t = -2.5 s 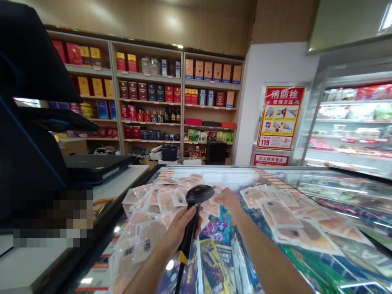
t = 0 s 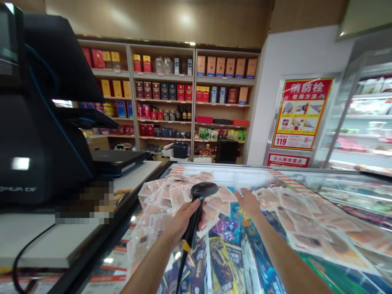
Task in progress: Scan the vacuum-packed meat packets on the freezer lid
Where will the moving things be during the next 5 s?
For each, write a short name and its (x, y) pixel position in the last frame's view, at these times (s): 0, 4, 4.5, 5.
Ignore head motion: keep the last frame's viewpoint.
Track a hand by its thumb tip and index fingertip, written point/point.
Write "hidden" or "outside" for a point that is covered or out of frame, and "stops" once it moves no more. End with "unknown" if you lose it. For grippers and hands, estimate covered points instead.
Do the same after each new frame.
black and yellow barcode scanner: (196, 212) (210, 209) (194, 213) (199, 215)
vacuum-packed meat packet: hidden hidden (227, 208) (235, 211)
left hand: (201, 199)/(207, 206) (213, 211)/(215, 222) (196, 200)/(206, 206) (201, 203)/(210, 209)

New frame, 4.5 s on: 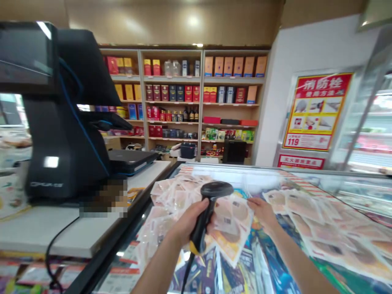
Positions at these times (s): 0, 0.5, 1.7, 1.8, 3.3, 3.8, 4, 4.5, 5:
black and yellow barcode scanner: (206, 212) (211, 214) (218, 218) (218, 219) (221, 220) (223, 224) (221, 220) (219, 218) (214, 214)
vacuum-packed meat packet: (238, 209) (246, 212) (311, 208) (313, 208) (317, 218) (317, 218) (317, 218) hidden hidden
left hand: (208, 199)/(218, 206) (213, 203)/(221, 209) (225, 209)/(228, 214) (225, 210)/(228, 214) (224, 211)/(230, 217) (229, 216)/(233, 225) (226, 211)/(230, 219) (226, 208)/(226, 221) (220, 204)/(222, 210)

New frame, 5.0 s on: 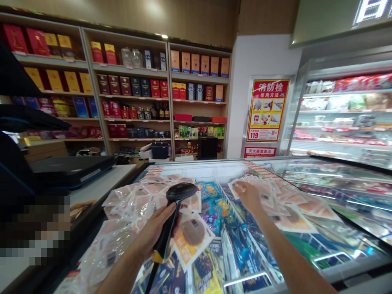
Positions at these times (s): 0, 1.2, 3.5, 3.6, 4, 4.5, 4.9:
black and yellow barcode scanner: (172, 216) (177, 244) (127, 261) (131, 258) (138, 256) (139, 259) (164, 256)
large meat packet with yellow corner: (192, 237) (223, 215) (275, 213) stops
vacuum-packed meat packet: hidden hidden (165, 232) (168, 232) (174, 230) (186, 228) (218, 210)
left hand: (178, 204)/(182, 210) (182, 226)/(192, 235) (134, 238)/(145, 245) (138, 237)/(149, 244) (143, 238)/(155, 242) (143, 239)/(158, 241) (167, 237)/(178, 244)
right hand: (237, 187)/(237, 184) (228, 206)/(221, 194) (180, 209)/(190, 205) unknown

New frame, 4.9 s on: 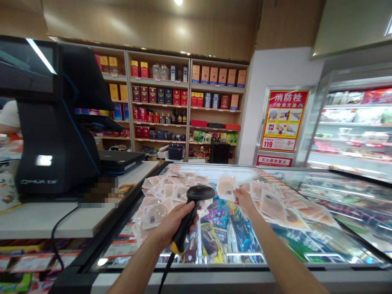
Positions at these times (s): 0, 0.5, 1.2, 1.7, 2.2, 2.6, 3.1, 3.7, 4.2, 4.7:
black and yellow barcode scanner: (191, 213) (198, 213) (189, 204) (177, 209) (173, 212) (183, 207) (197, 204) (206, 205) (196, 202) (176, 207)
vacuum-packed meat packet: (226, 188) (230, 184) (271, 187) (266, 190) hidden hidden hidden hidden hidden hidden
vacuum-packed meat packet: hidden hidden hidden (204, 194) (203, 191) (216, 188) (226, 190) (267, 190) (268, 192) hidden
left hand: (193, 202)/(199, 209) (201, 201)/(205, 209) (192, 193)/(196, 201) (181, 197)/(185, 204) (176, 199)/(181, 205) (186, 195)/(191, 202) (200, 193)/(205, 199) (209, 193)/(214, 200) (199, 193)/(204, 199) (179, 195)/(185, 201)
right hand: (233, 191)/(235, 193) (237, 189)/(237, 190) (280, 188)/(280, 186) (210, 189)/(214, 191) (202, 195)/(206, 192) (220, 192)/(219, 191) (230, 195)/(227, 194) (272, 193)/(271, 196) (250, 191)/(252, 187) (198, 206)/(204, 201)

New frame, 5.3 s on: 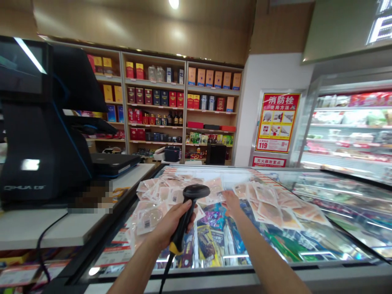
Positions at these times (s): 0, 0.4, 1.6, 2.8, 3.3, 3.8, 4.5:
black and yellow barcode scanner: (187, 213) (198, 214) (203, 208) (171, 215) (185, 213) (195, 209) (202, 212)
vacuum-packed meat packet: (214, 190) (220, 188) (263, 187) (257, 190) hidden hidden hidden
large vacuum-packed meat packet: hidden hidden hidden (196, 208) (219, 197) (231, 193) (269, 214)
left hand: (190, 201)/(197, 208) (202, 201)/(205, 210) (207, 196)/(209, 205) (175, 203)/(181, 209) (188, 203)/(194, 209) (199, 200)/(201, 208) (207, 201)/(207, 212)
right hand: (223, 192)/(221, 192) (227, 191)/(226, 193) (269, 189)/(273, 186) (207, 203)/(208, 192) (224, 188)/(224, 182) (239, 184)/(238, 178) (272, 198)/(270, 195)

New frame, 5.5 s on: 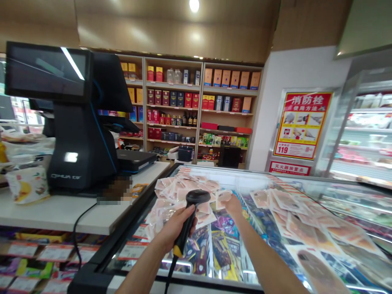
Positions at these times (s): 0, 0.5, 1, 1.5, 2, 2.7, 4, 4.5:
black and yellow barcode scanner: (190, 217) (204, 215) (209, 214) (207, 217) (203, 224) (170, 222) (201, 215) (201, 216)
vacuum-packed meat packet: hidden (234, 199) (238, 199) (253, 204) (269, 218) (272, 222) stops
vacuum-packed meat packet: hidden hidden hidden hidden hidden (204, 202) (236, 199) (242, 201)
left hand: (194, 205)/(196, 213) (207, 203)/(211, 211) (212, 202)/(216, 210) (210, 205)/(214, 213) (207, 211)/(209, 221) (175, 211)/(179, 218) (205, 204)/(205, 214) (205, 203)/(206, 213)

